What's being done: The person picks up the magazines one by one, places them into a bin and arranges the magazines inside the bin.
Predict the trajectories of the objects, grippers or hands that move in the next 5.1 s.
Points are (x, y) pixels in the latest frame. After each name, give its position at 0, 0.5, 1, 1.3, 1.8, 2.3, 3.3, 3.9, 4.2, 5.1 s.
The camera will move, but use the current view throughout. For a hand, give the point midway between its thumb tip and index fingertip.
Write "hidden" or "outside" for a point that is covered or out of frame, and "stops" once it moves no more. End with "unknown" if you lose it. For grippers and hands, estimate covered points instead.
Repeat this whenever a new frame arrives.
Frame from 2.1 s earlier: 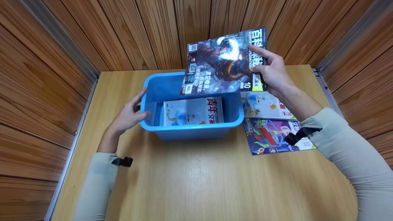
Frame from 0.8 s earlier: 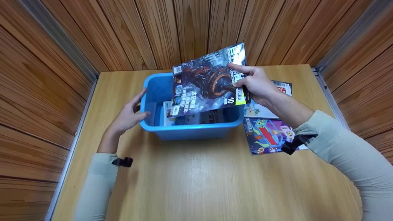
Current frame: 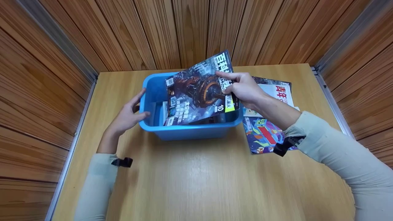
dark sci-fi cover magazine: (200, 93) (196, 95) (191, 96) (189, 97) (187, 100) (186, 101) (189, 103) (192, 106) (192, 107) (193, 113)
right hand: (223, 81) (216, 84) (209, 85) (206, 87) (203, 91) (199, 95) (201, 95) (207, 97) (209, 100) (204, 102)

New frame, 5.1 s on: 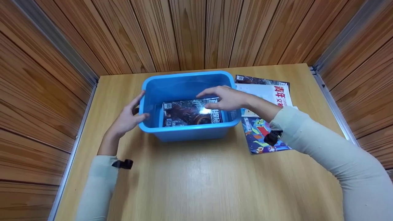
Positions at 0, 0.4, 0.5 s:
right hand: (203, 102) (211, 97) (213, 96)

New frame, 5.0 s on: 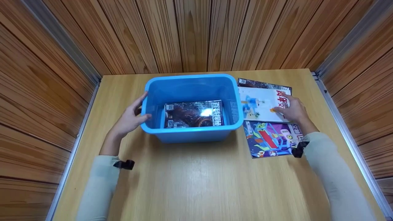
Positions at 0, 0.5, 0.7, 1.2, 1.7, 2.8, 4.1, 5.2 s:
white magazine with red title: (266, 104) (266, 105) (266, 106) (267, 106) (267, 105) (266, 102) (267, 99) (271, 93)
right hand: (282, 101) (282, 102) (283, 102) (282, 102) (281, 100) (282, 96) (284, 92) (291, 88)

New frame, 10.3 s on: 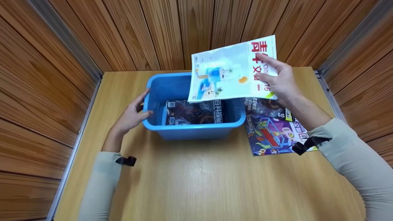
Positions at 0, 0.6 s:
left hand: (154, 100) (166, 93)

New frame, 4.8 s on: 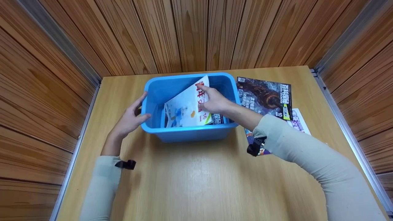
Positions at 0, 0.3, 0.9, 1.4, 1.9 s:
white magazine with red title: (188, 106) (189, 108) (192, 109) (194, 112) (193, 115)
right hand: (199, 95) (204, 97) (214, 98) (213, 103) (209, 103)

